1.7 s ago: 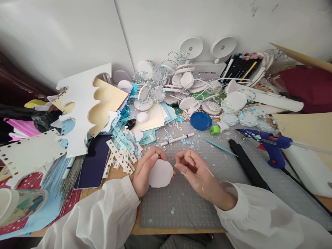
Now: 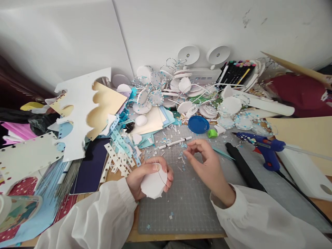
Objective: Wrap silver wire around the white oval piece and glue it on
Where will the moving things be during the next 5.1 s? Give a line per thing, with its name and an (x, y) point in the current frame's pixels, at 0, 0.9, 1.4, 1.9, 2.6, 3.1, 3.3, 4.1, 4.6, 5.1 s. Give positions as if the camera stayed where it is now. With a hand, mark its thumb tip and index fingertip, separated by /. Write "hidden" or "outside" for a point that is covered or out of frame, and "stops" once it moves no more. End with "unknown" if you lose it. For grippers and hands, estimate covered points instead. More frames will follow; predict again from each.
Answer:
white oval foam piece: (154, 182) (154, 193) (155, 172) (155, 181) (158, 171) (158, 172) (160, 170) (159, 172) (157, 171) (166, 172)
coiled silver wire: (172, 163) (176, 186) (181, 171) (176, 182) (195, 155) (188, 163) (191, 160) (198, 163) (196, 163) (180, 171)
left hand: (160, 166)/(164, 172) (164, 166)/(170, 193) (158, 153)/(167, 164) (165, 163)/(163, 175) (157, 155)/(166, 153) (153, 152)/(172, 164) (155, 151)/(173, 160) (155, 148)/(176, 166) (155, 146)/(175, 164) (163, 163)/(172, 158)
right hand: (185, 151)/(189, 146) (168, 200)/(163, 166) (173, 186)/(178, 147) (172, 191)/(166, 159) (204, 151)/(182, 149) (202, 157)/(178, 160) (206, 154)/(181, 158) (202, 161)/(182, 157) (201, 160)/(182, 157) (170, 194)/(173, 158)

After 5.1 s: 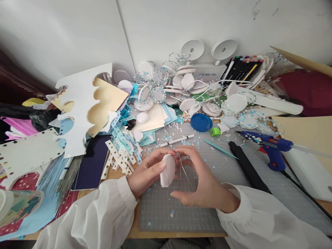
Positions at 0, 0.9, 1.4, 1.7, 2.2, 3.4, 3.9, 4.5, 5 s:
white oval foam piece: (168, 170) (168, 175) (161, 170) (161, 173) (164, 183) (163, 189) (156, 171) (152, 177) (155, 172)
coiled silver wire: (182, 169) (176, 176) (169, 175) (174, 167) (170, 177) (178, 181) hidden hidden hidden
left hand: (165, 161)/(174, 156) (169, 164)/(176, 162) (160, 155)/(170, 158) (160, 155)/(171, 162) (167, 164)/(180, 179) (169, 166)/(181, 186) (152, 144)/(177, 167) (149, 199)/(168, 175) (153, 183)/(170, 173)
right hand: (172, 192)/(175, 156) (170, 194)/(172, 151) (168, 196)/(180, 146) (171, 191)/(181, 145) (172, 203)/(168, 154) (174, 212)/(165, 157) (189, 141)/(195, 120) (212, 147)/(219, 129) (246, 166)/(246, 161)

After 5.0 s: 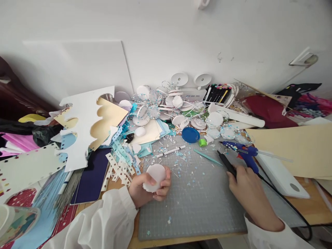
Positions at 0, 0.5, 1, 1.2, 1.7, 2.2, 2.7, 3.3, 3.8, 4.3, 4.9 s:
white oval foam piece: (155, 177) (153, 175) (156, 176) (157, 174) (156, 173) (158, 175) (159, 176) (159, 176) (162, 184) stops
black utility knife: (229, 168) (213, 183) (201, 162) (185, 155) (175, 173) (173, 183) (175, 181) (175, 182) (183, 171) (177, 184) (176, 185)
left hand: (154, 186)/(167, 178) (148, 191)/(161, 177) (157, 196)/(163, 176) (157, 185)/(157, 168) (158, 182)/(156, 167) (162, 186)/(159, 169) (163, 187)/(159, 171) (163, 188)/(161, 174) (161, 195)/(162, 176) (167, 194)/(165, 178) (166, 194)/(164, 179)
right hand: (230, 171)/(231, 168) (214, 189)/(205, 169) (200, 167)/(194, 156) (183, 159)/(178, 151) (172, 180)/(172, 173) (167, 189)/(177, 188) (168, 189)/(177, 185) (168, 189)/(177, 185) (175, 175)/(182, 174) (170, 192)/(180, 190) (170, 193)/(180, 191)

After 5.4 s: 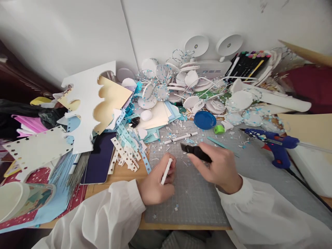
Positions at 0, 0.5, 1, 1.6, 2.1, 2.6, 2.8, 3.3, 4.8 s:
white oval foam piece: (167, 171) (160, 166) (167, 187) (172, 182) (177, 175) (180, 179) (181, 176) (177, 166) (174, 167)
black utility knife: (200, 153) (230, 144) (246, 159) stops
blue hot glue gun: (275, 143) (275, 143) (275, 143) (275, 143) (275, 143) (273, 142) (273, 141) hidden (226, 167)
left hand: (172, 193)/(172, 171) (157, 140)/(174, 170) (168, 149)/(180, 206) (168, 149)/(189, 192) (168, 155)/(193, 165) (170, 161)/(188, 162) (171, 162)/(190, 158) (166, 158)/(183, 148) (160, 151)/(183, 159)
right hand: (189, 154)/(202, 160) (220, 144)/(230, 145) (175, 178)/(169, 178) (183, 171)/(180, 167) (221, 161)/(217, 157) (268, 150)/(282, 152) (265, 145)/(279, 155) unknown

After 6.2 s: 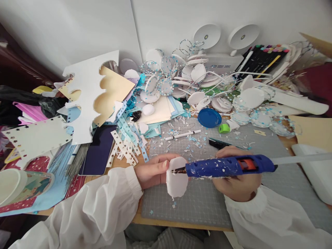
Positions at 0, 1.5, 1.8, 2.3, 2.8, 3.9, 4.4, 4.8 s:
white oval foam piece: (177, 178) (172, 172) (170, 169) (168, 163) (165, 162) (163, 156) (163, 157) (166, 164)
blue hot glue gun: (231, 167) (238, 158) (238, 156) (235, 156) (233, 155) (228, 159) (229, 157) (231, 156)
left hand: (166, 162)/(188, 167) (159, 153)/(183, 162) (158, 150)/(186, 165) (154, 146)/(178, 155) (153, 142)/(178, 148) (151, 136)/(174, 144) (151, 138)/(177, 143) (153, 144)/(177, 155)
right hand: (208, 161)/(218, 162) (222, 156)/(224, 160) (222, 153)/(225, 158) (221, 151)/(226, 156) (220, 149)/(224, 154) (217, 156)/(219, 159) (219, 153)/(222, 155) (220, 151)/(223, 155)

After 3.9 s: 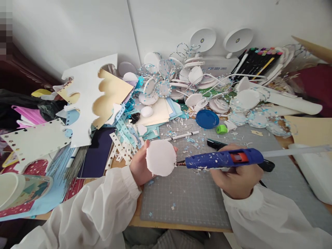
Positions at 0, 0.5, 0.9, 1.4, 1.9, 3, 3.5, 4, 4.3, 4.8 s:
white oval foam piece: (161, 158) (161, 158) (164, 165) (167, 171) (171, 175) (172, 172) (172, 167) (170, 166) (166, 165) (157, 160)
blue hot glue gun: (225, 160) (226, 157) (228, 157) (229, 157) (230, 161) (223, 176) (225, 174) (227, 173) (224, 158) (298, 150)
left hand: (149, 138)/(172, 146) (149, 140)/(175, 145) (151, 146)/(175, 157) (158, 151)/(178, 160) (165, 156)/(183, 171) (171, 155)/(184, 166) (168, 148)/(185, 162) (166, 145)/(183, 159) (159, 144)/(175, 155) (153, 140)/(167, 155)
right hand: (214, 157)/(217, 159) (216, 154)/(219, 156) (217, 152)/(220, 156) (218, 154)/(222, 159) (217, 156)/(220, 160) (205, 168)/(213, 167) unknown

